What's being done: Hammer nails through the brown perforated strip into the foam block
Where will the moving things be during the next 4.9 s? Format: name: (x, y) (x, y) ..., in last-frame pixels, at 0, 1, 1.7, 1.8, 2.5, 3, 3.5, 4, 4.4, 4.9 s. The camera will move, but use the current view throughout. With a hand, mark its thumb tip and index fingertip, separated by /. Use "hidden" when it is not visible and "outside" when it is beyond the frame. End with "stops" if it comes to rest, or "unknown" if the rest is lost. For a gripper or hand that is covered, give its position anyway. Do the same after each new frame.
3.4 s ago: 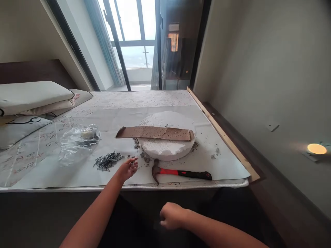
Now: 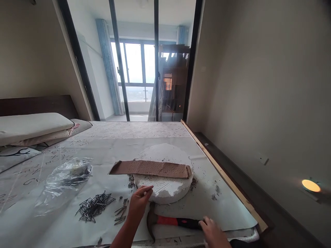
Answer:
red and black claw hammer: (178, 222) (177, 218) (193, 186) (192, 186) (182, 175) (180, 174) (177, 183) (179, 177) (179, 178) (175, 193)
metal nail: (150, 189) (145, 170) (161, 169) (161, 169) (163, 168) (163, 169) (162, 173) (162, 169) hidden hidden
left hand: (153, 191)/(154, 190) (145, 171)/(148, 169) (162, 168)/(164, 170) (162, 167)/(164, 170) (163, 170)/(164, 172) (163, 172)/(165, 174) (163, 174)/(164, 177) (159, 173)/(162, 170) (153, 170)/(156, 167) (148, 171)/(151, 170)
right hand: (208, 236)/(196, 222) (191, 228)/(186, 222) (193, 201)/(200, 204) (192, 200)/(199, 202) (180, 186)/(188, 187) (178, 188)/(186, 188) (177, 191)/(185, 192) (176, 188)/(184, 189) (176, 192)/(184, 192) (171, 206)/(180, 211)

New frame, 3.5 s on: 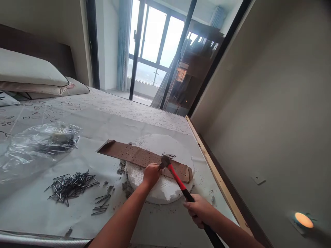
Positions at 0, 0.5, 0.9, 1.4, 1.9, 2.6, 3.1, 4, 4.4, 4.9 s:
red and black claw hammer: (184, 189) (188, 182) (187, 183) (179, 201) (186, 219) (195, 210) (200, 204) (193, 194) (190, 187) (191, 184)
metal nail: hidden hidden hidden hidden hidden (123, 177) (167, 161) (164, 164) stops
left hand: (161, 169)/(162, 172) (157, 166)/(161, 164) (152, 161)/(156, 159) (147, 162)/(150, 161) (94, 202)/(99, 202) (123, 183)/(126, 180) (169, 164)/(166, 167) (165, 168)/(165, 170) stops
right hand: (182, 199)/(190, 202) (182, 196)/(190, 198) (180, 199)/(189, 201) (172, 218)/(179, 225) (178, 242)/(186, 244) (188, 229)/(193, 232) (194, 218)/(197, 224) (187, 208)/(196, 212) (187, 202)/(195, 202) (186, 203)/(193, 203)

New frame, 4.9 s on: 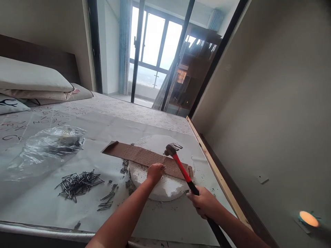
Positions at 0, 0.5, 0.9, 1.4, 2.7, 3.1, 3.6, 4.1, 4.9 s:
red and black claw hammer: (189, 181) (184, 188) (183, 209) (190, 214) (198, 202) (195, 203) (196, 186) (189, 186) (191, 184)
left hand: (164, 169)/(164, 171) (158, 158)/(159, 158) (120, 183)/(121, 185) (108, 199)/(107, 204) (169, 164)/(168, 166) (169, 166)/(168, 169) (167, 168)/(168, 171) (166, 169)/(167, 172) (162, 166)/(165, 166)
right hand: (185, 199)/(191, 199) (184, 203)/(191, 201) (178, 224)/(184, 233) (184, 230)/(188, 238) (194, 214)/(195, 222) (191, 216)/(193, 225) (192, 198)/(199, 203) (185, 201)/(193, 202) (185, 199)/(193, 201)

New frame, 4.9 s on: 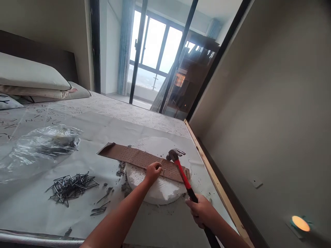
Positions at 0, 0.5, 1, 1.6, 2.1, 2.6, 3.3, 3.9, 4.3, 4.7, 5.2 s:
red and black claw hammer: (189, 187) (187, 211) (196, 218) (201, 209) (200, 207) (196, 208) (194, 191) (193, 190) (192, 199) (188, 225) (195, 224)
metal nail: hidden hidden hidden (150, 169) (168, 165) (169, 168) (167, 170) (167, 171) hidden hidden hidden
left hand: (160, 168)/(163, 168) (147, 167)/(148, 169) (102, 202)/(101, 206) (152, 172)/(150, 173) (169, 168)/(168, 171) (169, 170)/(169, 173) (167, 172)/(168, 175) (166, 174)/(169, 174) (157, 163)/(159, 162) (105, 199)/(108, 200) (102, 207)/(103, 210)
right hand: (183, 203)/(191, 204) (182, 225)/(185, 235) (190, 234)/(193, 246) (196, 223)/(196, 229) (196, 218)/(195, 227) (192, 221)/(192, 229) (188, 206)/(196, 209) (187, 205)/(195, 208) (183, 214)/(190, 220) (183, 243)/outside (190, 241)/outside

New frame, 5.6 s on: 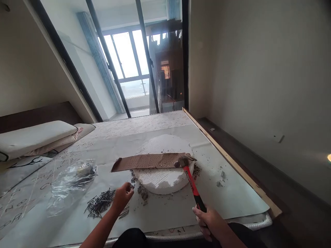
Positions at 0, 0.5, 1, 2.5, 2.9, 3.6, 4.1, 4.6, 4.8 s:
red and black claw hammer: (196, 194) (197, 189) (196, 187) (185, 180) (184, 183) (195, 194) (195, 189) (198, 184) (197, 184)
metal nail: (132, 187) (166, 157) (169, 161) (170, 165) hidden hidden hidden hidden hidden
metal nail: hidden hidden hidden hidden hidden hidden (128, 192) (168, 159) (170, 158)
left hand: (132, 190)/(133, 190) (168, 160)/(168, 161) (170, 161)/(170, 163) (169, 167)/(172, 168) (154, 160)/(157, 159) (120, 216)/(125, 214) (126, 198)/(131, 192) (168, 162)/(167, 162) (170, 161)/(170, 161)
right hand: (190, 206)/(196, 212) (192, 199)/(197, 207) (194, 200)/(197, 207) (184, 190)/(193, 190) (183, 194)/(191, 193) (191, 208)/(203, 224) (189, 200)/(196, 208) (193, 193)/(199, 201) (193, 193)/(197, 200)

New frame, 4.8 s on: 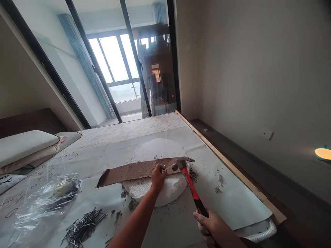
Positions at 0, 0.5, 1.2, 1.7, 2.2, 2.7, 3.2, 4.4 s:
red and black claw hammer: (196, 197) (195, 198) (185, 183) (186, 179) (186, 182) (185, 190) (191, 217) (203, 197)
left hand: (165, 171)/(164, 171) (166, 171)/(166, 172) (166, 173)/(167, 174) (166, 174)/(167, 174) (166, 175)/(167, 173) (157, 172)/(157, 172) (131, 213)/(135, 209) (159, 175)/(157, 174)
right hand: (192, 211)/(198, 218) (190, 212)/(198, 221) (184, 196)/(195, 196) (184, 196)/(194, 194) (185, 199)/(194, 197) (185, 203)/(194, 201) (185, 242)/outside (197, 211)/(206, 221)

